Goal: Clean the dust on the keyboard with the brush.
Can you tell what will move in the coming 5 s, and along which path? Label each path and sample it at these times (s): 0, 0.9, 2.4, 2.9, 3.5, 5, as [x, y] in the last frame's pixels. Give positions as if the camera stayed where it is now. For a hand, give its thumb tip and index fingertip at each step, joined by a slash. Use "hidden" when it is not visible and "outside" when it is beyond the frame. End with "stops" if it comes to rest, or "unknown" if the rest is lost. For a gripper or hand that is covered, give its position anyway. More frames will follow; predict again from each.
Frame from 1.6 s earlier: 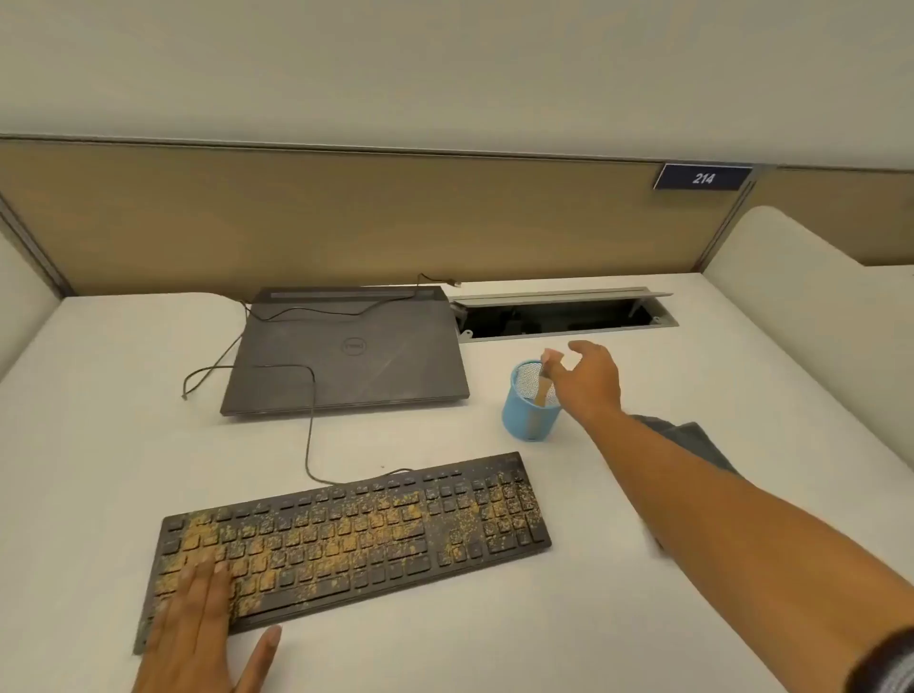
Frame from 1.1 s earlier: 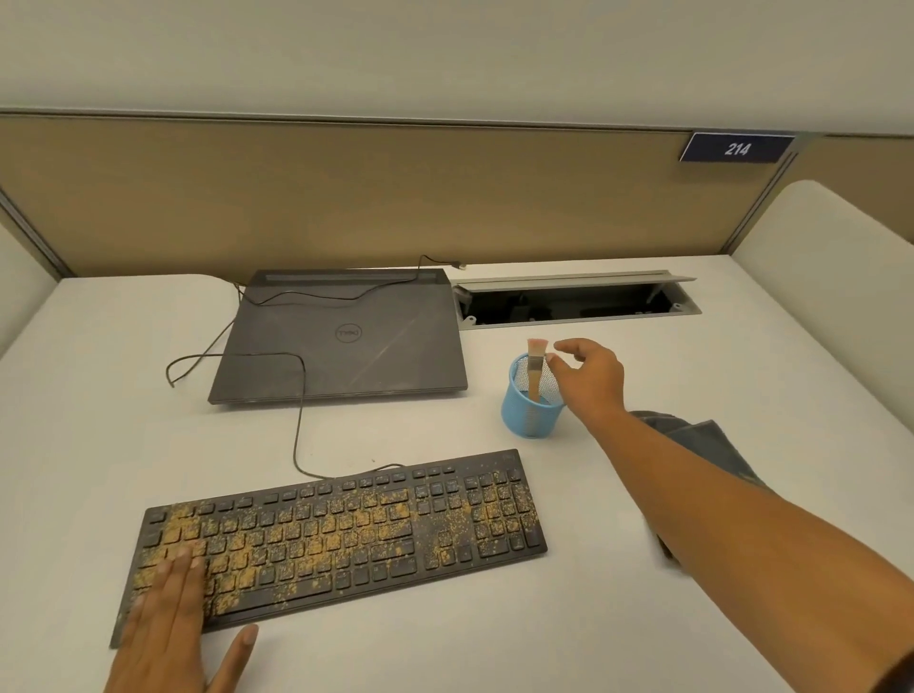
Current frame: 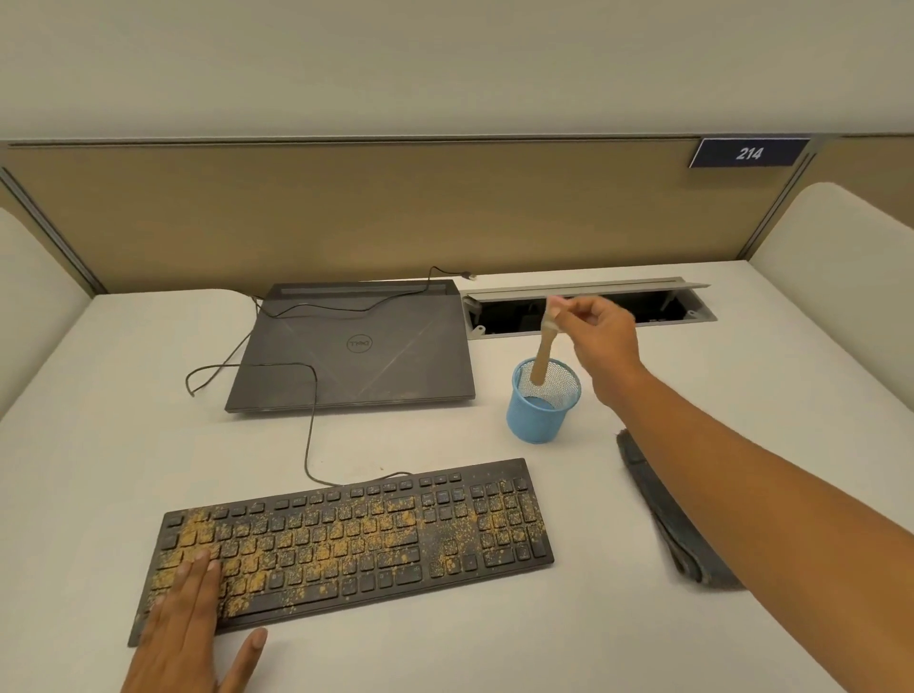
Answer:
small wooden paintbrush: [546, 342] [418, 591] [137, 509] [125, 518] [99, 527] [139, 494]
left hand: [267, 612]/[224, 551] [212, 625]/[180, 555] [124, 627]/[104, 565] [126, 649]/[89, 590] [110, 664]/[66, 618] [115, 665]/[63, 618]
right hand: [549, 306]/[555, 309] [433, 583]/[439, 562] [182, 488]/[179, 509] [163, 496]/[167, 518] [154, 497]/[147, 525] [195, 461]/[194, 496]

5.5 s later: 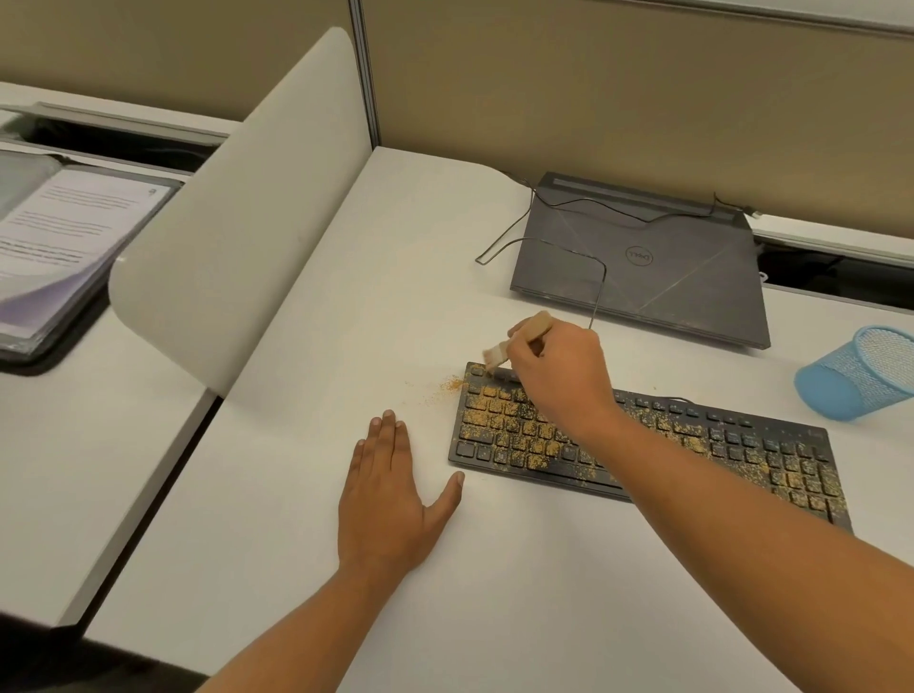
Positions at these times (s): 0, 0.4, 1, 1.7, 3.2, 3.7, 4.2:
small wooden paintbrush: [516, 342] [495, 344] [490, 341] [509, 347] [493, 367] [500, 359] [482, 363]
right hand: [519, 334]/[507, 352] [505, 325]/[493, 349] [490, 332]/[489, 348] [511, 325]/[514, 363] [496, 357]/[494, 378] [507, 345]/[500, 369] [488, 344]/[486, 372]

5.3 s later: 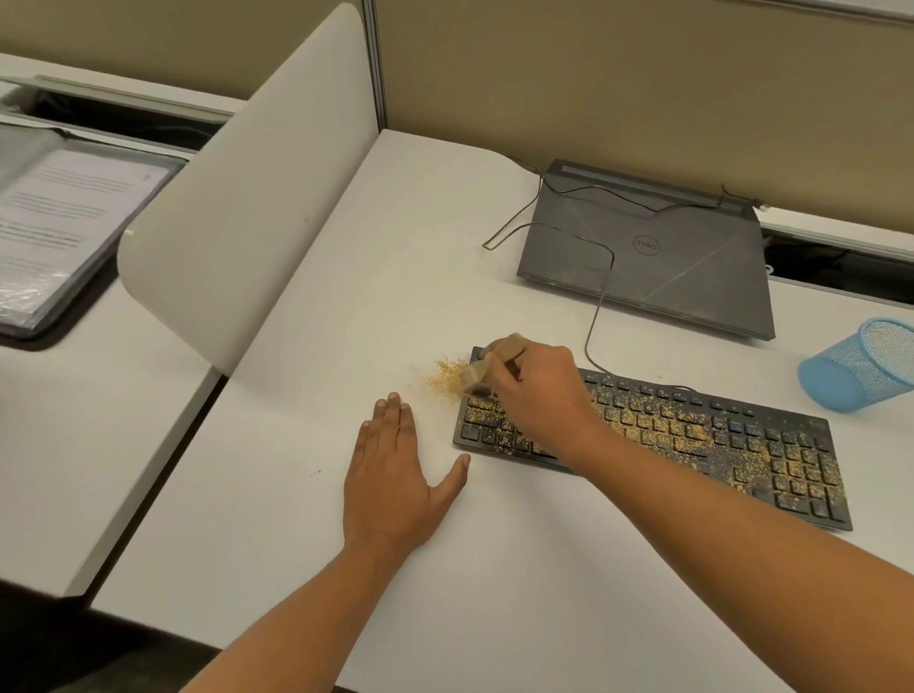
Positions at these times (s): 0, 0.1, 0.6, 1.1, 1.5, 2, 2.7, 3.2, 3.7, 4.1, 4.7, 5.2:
small wooden paintbrush: [491, 361] [501, 352] [499, 353] [511, 366] [504, 379] [502, 383] [505, 406] [504, 392] [485, 376] [483, 370] [497, 368] [495, 383]
left hand: [460, 452]/[401, 401] [459, 451]/[401, 401] [459, 452]/[402, 402] [459, 452]/[402, 402] [459, 453]/[401, 401] [459, 454]/[400, 404] [466, 495]/[412, 438] [428, 482]/[438, 492] [486, 539]/[450, 479] [487, 539]/[451, 481] [488, 540]/[452, 483] [518, 550]/[486, 493]
right hand: [493, 350]/[486, 373] [508, 341]/[496, 365] [505, 338]/[487, 363] [515, 353]/[507, 378] [503, 369]/[500, 393] [501, 371]/[500, 393] [501, 394]/[492, 414] [504, 382]/[491, 398] [489, 364]/[486, 381] [483, 357]/[485, 376] [499, 358]/[489, 373] [496, 372]/[494, 397]

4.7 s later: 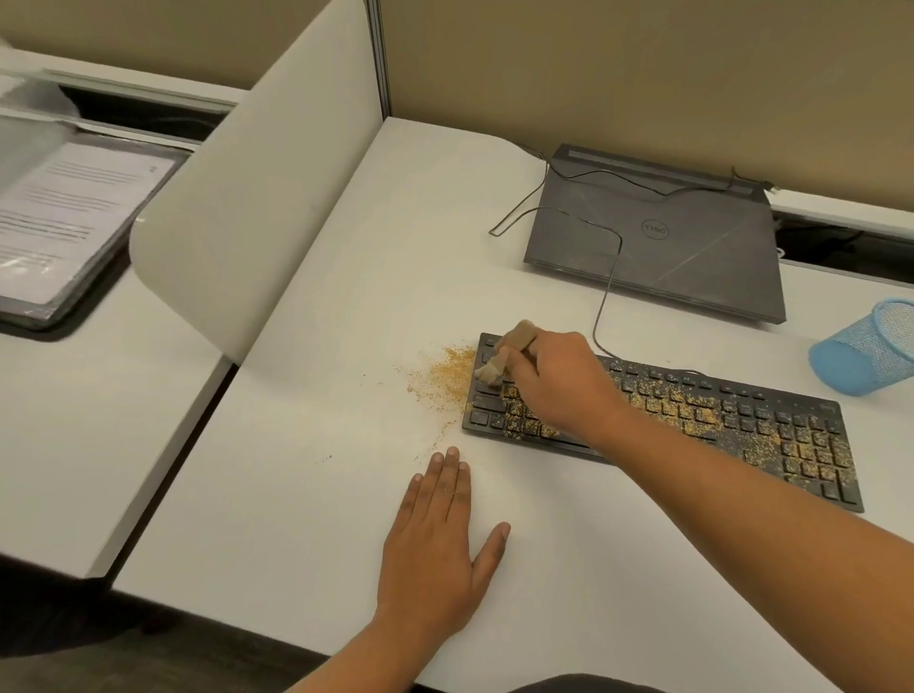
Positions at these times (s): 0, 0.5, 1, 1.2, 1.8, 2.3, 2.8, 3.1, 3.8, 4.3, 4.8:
small wooden paintbrush: [506, 353] [504, 367] [498, 370] [497, 396] [543, 410] [527, 403] [527, 374] [523, 341] [527, 330] [519, 322] [543, 343]
left hand: [499, 522]/[462, 467] [529, 532]/[495, 477] [530, 532]/[497, 479] [529, 533]/[496, 479] [499, 530]/[465, 472] stops
right hand: [508, 343]/[497, 358] [505, 356]/[503, 381] [497, 358]/[489, 377] [494, 385]/[500, 405] [542, 408]/[529, 407] [522, 398]/[531, 415] [528, 366]/[531, 389] [520, 333]/[528, 354] [525, 319]/[536, 334] [516, 316]/[531, 329] [537, 334]/[550, 353]

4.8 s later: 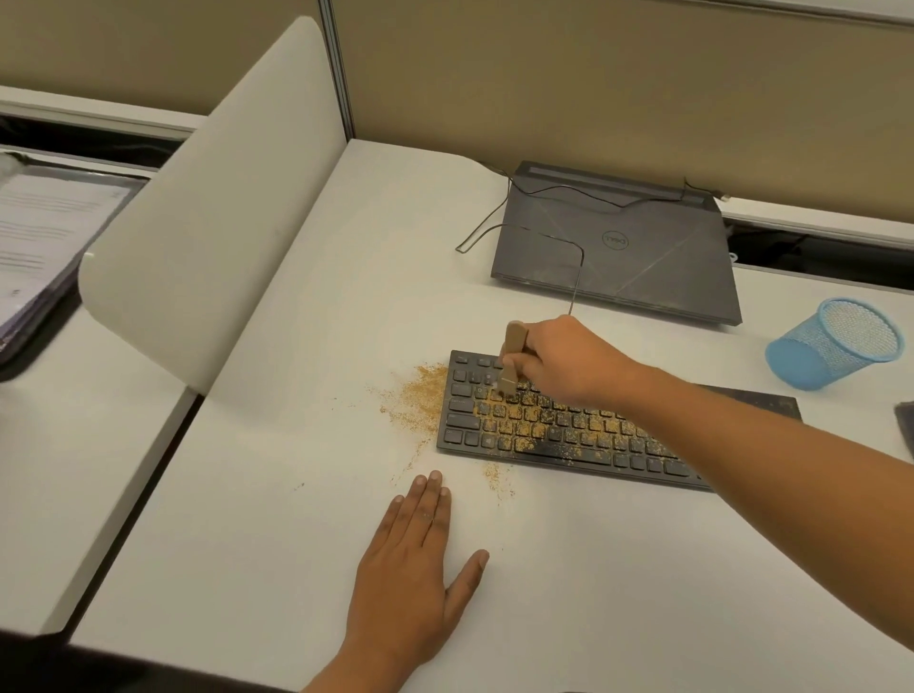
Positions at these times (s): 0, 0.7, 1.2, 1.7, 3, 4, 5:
small wooden paintbrush: [511, 357] [494, 372] [490, 382] [478, 375] [491, 376] [517, 397] [545, 421]
right hand: [505, 350]/[518, 367] [492, 366]/[505, 386] [493, 375]/[494, 391] [475, 363]/[497, 380] [487, 370]/[499, 390] [517, 391]/[517, 406] [543, 413]/[547, 434]

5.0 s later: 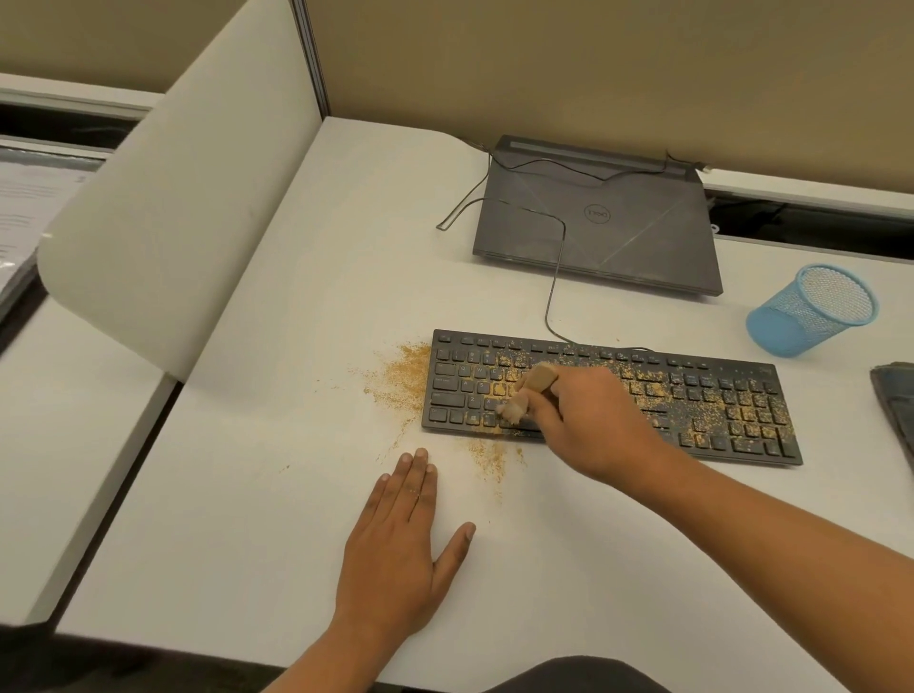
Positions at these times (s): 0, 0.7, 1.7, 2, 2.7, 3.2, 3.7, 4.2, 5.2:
small wooden paintbrush: [527, 393] [511, 396] [478, 393] [469, 401] [520, 409] [544, 381] [550, 319] [528, 327] [495, 317]
left hand: [464, 520]/[429, 470] [464, 522]/[429, 472] [463, 521]/[430, 469] [464, 522]/[429, 471] [464, 522]/[430, 470] [463, 521]/[430, 470] [472, 470]/[439, 421] stops
right hand: [525, 385]/[530, 406] [509, 386]/[511, 407] [475, 389]/[476, 403] [465, 397]/[470, 408] [518, 401]/[515, 418] [541, 374]/[545, 390] [549, 313]/[541, 328] [526, 317]/[516, 338] [498, 307]/[486, 325]

